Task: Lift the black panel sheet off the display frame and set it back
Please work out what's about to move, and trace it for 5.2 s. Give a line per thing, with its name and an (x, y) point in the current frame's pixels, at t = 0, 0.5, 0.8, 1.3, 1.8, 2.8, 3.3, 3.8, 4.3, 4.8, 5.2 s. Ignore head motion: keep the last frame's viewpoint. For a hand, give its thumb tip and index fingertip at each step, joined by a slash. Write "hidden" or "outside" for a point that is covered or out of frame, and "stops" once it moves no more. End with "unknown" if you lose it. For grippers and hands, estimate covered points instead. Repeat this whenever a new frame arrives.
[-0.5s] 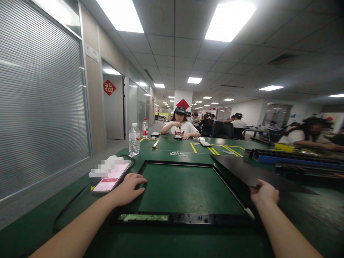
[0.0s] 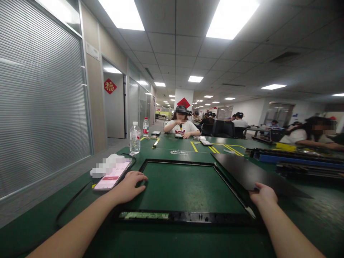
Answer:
black panel sheet: (253, 173) (250, 174) (249, 174) (250, 174) hidden hidden hidden (207, 154) (185, 166) (179, 171) (179, 176)
left hand: (145, 186)/(149, 180) (143, 182)/(141, 183) (145, 181)/(141, 183) (144, 178)/(144, 181) (140, 180)/(141, 184) (131, 173)/(123, 175) (133, 172)/(134, 167) (135, 161)/(139, 163) (137, 164)/(138, 161) (137, 164)/(136, 161) (139, 169)/(138, 167)

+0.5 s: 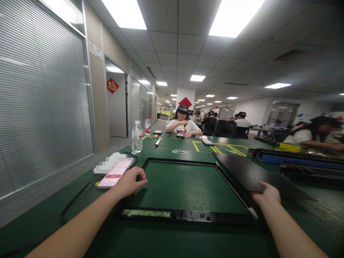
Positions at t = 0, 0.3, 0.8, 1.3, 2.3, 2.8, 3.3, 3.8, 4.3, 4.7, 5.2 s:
black panel sheet: (253, 174) (252, 174) (253, 174) hidden hidden hidden (210, 154) (187, 165) (182, 170) (181, 174) (182, 176)
left hand: (146, 181)/(143, 181) (148, 179)/(143, 181) (147, 176)/(147, 179) (142, 178)/(144, 182) (134, 171)/(127, 173) (136, 170)/(137, 166) (138, 160)/(141, 162) (140, 163)/(141, 159) (140, 162)/(139, 159) (142, 167)/(141, 165) (145, 170)/(144, 169)

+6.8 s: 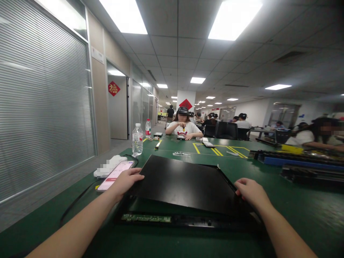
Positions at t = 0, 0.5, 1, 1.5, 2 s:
left hand: (146, 176)/(146, 171) (144, 178)/(145, 173) (144, 178)/(146, 174) (144, 178)/(145, 175) (144, 182)/(145, 182)

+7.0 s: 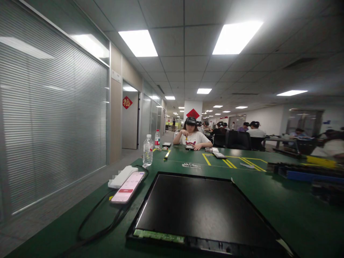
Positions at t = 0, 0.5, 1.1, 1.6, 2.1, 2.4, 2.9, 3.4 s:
black panel sheet: (198, 208) (198, 208) (198, 208) (197, 204) (197, 200) (196, 196) (195, 197) (196, 191)
black display frame with green circuit strip: (198, 210) (198, 210) (198, 210) (198, 210) (198, 201) (197, 200) (198, 204) (200, 204)

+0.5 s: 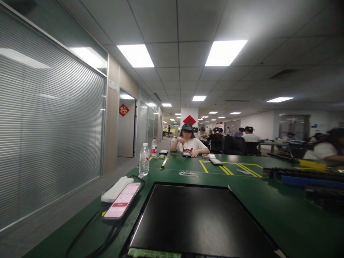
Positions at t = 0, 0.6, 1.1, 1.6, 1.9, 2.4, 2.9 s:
black panel sheet: (195, 216) (195, 216) (194, 216) (194, 211) (193, 207) (192, 208) (193, 202)
black display frame with green circuit strip: (195, 219) (195, 219) (195, 219) (194, 213) (194, 212) (194, 216) (196, 216)

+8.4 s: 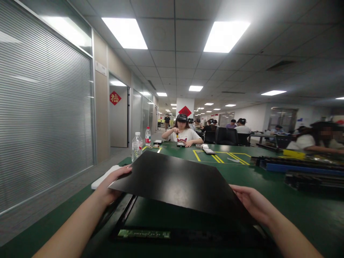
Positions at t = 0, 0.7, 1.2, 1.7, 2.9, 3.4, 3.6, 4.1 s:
black panel sheet: (179, 181) (179, 184) (181, 186) (183, 192) (183, 195) stops
left hand: (133, 171)/(136, 167) (136, 176)/(138, 170) (141, 179)/(143, 174) (144, 184)/(146, 181) (143, 189)/(147, 186) stops
right hand: (231, 190)/(224, 185) (232, 187)/(232, 182) (236, 186)/(234, 185) (237, 187)/(235, 187) (236, 194)/(234, 193) (235, 194)/(232, 194) stops

